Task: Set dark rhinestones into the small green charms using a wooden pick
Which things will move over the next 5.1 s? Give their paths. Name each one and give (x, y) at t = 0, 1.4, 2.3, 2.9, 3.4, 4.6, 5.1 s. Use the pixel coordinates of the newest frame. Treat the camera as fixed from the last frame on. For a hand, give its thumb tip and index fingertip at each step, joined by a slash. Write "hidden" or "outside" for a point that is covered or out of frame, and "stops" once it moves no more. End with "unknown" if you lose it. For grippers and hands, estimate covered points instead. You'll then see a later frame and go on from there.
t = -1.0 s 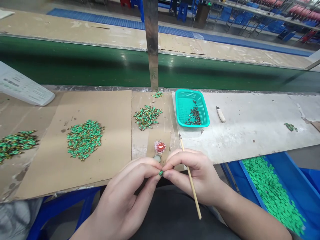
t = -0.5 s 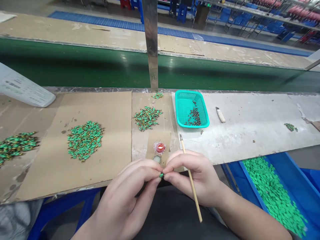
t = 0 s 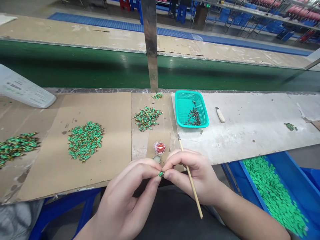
wooden pick: (190, 177) (208, 155) (206, 153) (200, 151) (200, 151) (182, 139) (183, 141)
small green charm: (161, 174) (139, 121) hidden hidden hidden hidden hidden
small green charm: hidden hidden (99, 126) (128, 147) (130, 148) (144, 156) (144, 156)
left hand: (151, 178)/(161, 181) (138, 122)/(134, 117) (103, 123)/(100, 124) (130, 146)/(125, 148) (136, 151)/(127, 147) (147, 160)/(141, 162) (146, 156)/(143, 161)
right hand: (162, 173)/(163, 178) (203, 141)/(184, 148) (193, 142)/(184, 150) (181, 147)/(179, 148) (181, 148)/(179, 148) (172, 140)/(174, 144) (171, 143)/(175, 144)

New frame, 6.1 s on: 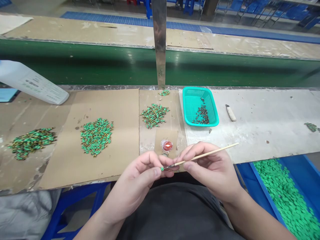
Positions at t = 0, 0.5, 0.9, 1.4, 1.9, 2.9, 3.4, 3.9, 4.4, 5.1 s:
wooden pick: (202, 156) (205, 155) (207, 156) (212, 160) (211, 157) (210, 157) (224, 146) (203, 112) (197, 113) (204, 170)
small green charm: (162, 169) (163, 171) (163, 173) (165, 172) (164, 173) (163, 173) (161, 168) (156, 164) (150, 160) (169, 169)
right hand: (181, 164)/(185, 163) (181, 166)/(186, 166) (182, 167)/(187, 166) (179, 172)/(182, 175) (180, 168)/(182, 171) (181, 168)/(183, 171) (194, 152)/(199, 152) (195, 113)/(194, 114) (191, 117)/(193, 118) (175, 165)/(177, 169)

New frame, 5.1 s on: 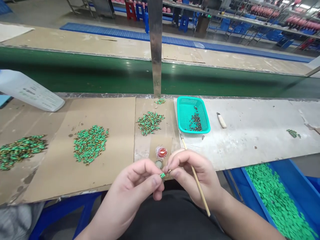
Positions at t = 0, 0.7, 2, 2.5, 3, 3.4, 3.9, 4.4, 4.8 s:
wooden pick: (195, 175) (193, 177) (200, 188) (200, 191) (199, 190) (195, 185) (192, 178) (191, 176) (192, 171)
small green charm: (162, 175) (164, 176) (167, 188) (168, 192) (167, 191) (165, 181) (164, 175) (164, 172) (161, 162)
dark rhinestone: (169, 171) (167, 175) hidden hidden hidden hidden (166, 174) (166, 171) (165, 161)
left hand: (164, 175)/(161, 185) (165, 174)/(162, 186) (152, 194)/(166, 194) unknown
right hand: (168, 171)/(170, 175) (167, 174)/(167, 180) (169, 190)/(169, 192) (169, 194)/(167, 199) (168, 192)/(168, 196) (165, 182)/(168, 187) (163, 178)/(167, 180) (164, 174)/(167, 177) (169, 164)/(167, 169)

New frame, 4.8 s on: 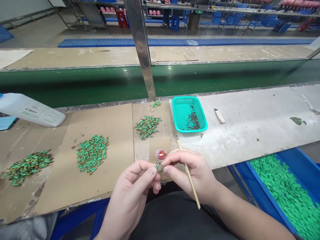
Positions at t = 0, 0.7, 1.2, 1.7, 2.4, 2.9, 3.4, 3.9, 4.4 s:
wooden pick: (188, 172) (183, 172) (196, 161) (217, 161) (213, 167) (204, 149) (183, 142) (182, 143) (183, 145)
small green charm: (157, 166) (158, 169) (149, 142) hidden hidden hidden hidden hidden hidden
small green charm: hidden hidden hidden hidden hidden (107, 170) (147, 167) (146, 165) (148, 164)
left hand: (162, 167)/(158, 178) (166, 169)/(162, 179) (151, 142)/(149, 146) (108, 146)/(104, 142) (98, 174)/(94, 175) (105, 172)/(104, 173) (150, 169)/(146, 170) (147, 164)/(147, 168) (148, 164)/(149, 168)
right hand: (165, 167)/(162, 172) (161, 166)/(158, 174) (172, 154)/(168, 155) (207, 151)/(194, 153) (190, 154)/(190, 157) (185, 148)/(182, 149) (173, 146)/(173, 147) (171, 146)/(174, 148) (171, 149)/(174, 149)

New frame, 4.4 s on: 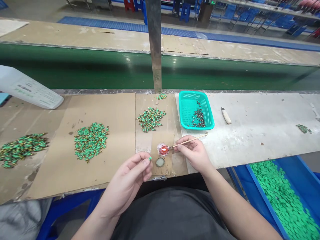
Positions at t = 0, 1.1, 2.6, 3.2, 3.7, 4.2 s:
wooden pick: (187, 141) (199, 159) (206, 165) (204, 163) (203, 160) (202, 159)
small green charm: (150, 158) (157, 174) (158, 178) stops
left hand: (151, 158)/(150, 161) (159, 171)/(158, 179) (159, 176)/(157, 182) stops
right hand: (175, 144)/(177, 145) (177, 169)/(179, 168) (176, 176)/(176, 179) (176, 176)/(175, 178) (176, 173)/(178, 174) (176, 174)/(176, 173)

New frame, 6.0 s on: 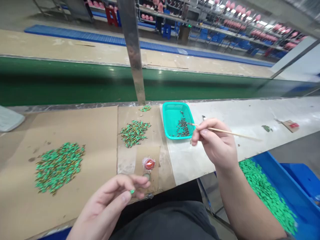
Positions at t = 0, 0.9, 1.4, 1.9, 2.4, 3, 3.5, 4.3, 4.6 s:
wooden pick: (223, 131) (181, 124) (192, 173) (189, 181) (187, 189) (183, 198) (188, 190) (189, 202) (188, 203)
small green charm: (132, 191) (126, 190) (139, 196) (152, 199) (152, 198) (152, 197) (152, 197) (153, 209) (153, 206)
dark rhinestone: hidden hidden (165, 181) (160, 192) (155, 197) (156, 196) (156, 196) hidden hidden
left hand: (132, 186)/(130, 195) (128, 186)/(126, 194) (138, 193)/(140, 200) (158, 200)/(149, 208) (160, 198)/(147, 214) (154, 193)/(146, 212) (153, 195)/(146, 212) (152, 210)/(150, 222) (150, 210)/(150, 220)
right hand: (199, 129)/(196, 131) (174, 126)/(176, 124) (164, 182)/(164, 182) (157, 199)/(160, 199) (155, 199)/(155, 205) (158, 195)/(153, 207) (154, 198)/(157, 202) (156, 209)/(156, 218) (155, 210)/(155, 217)

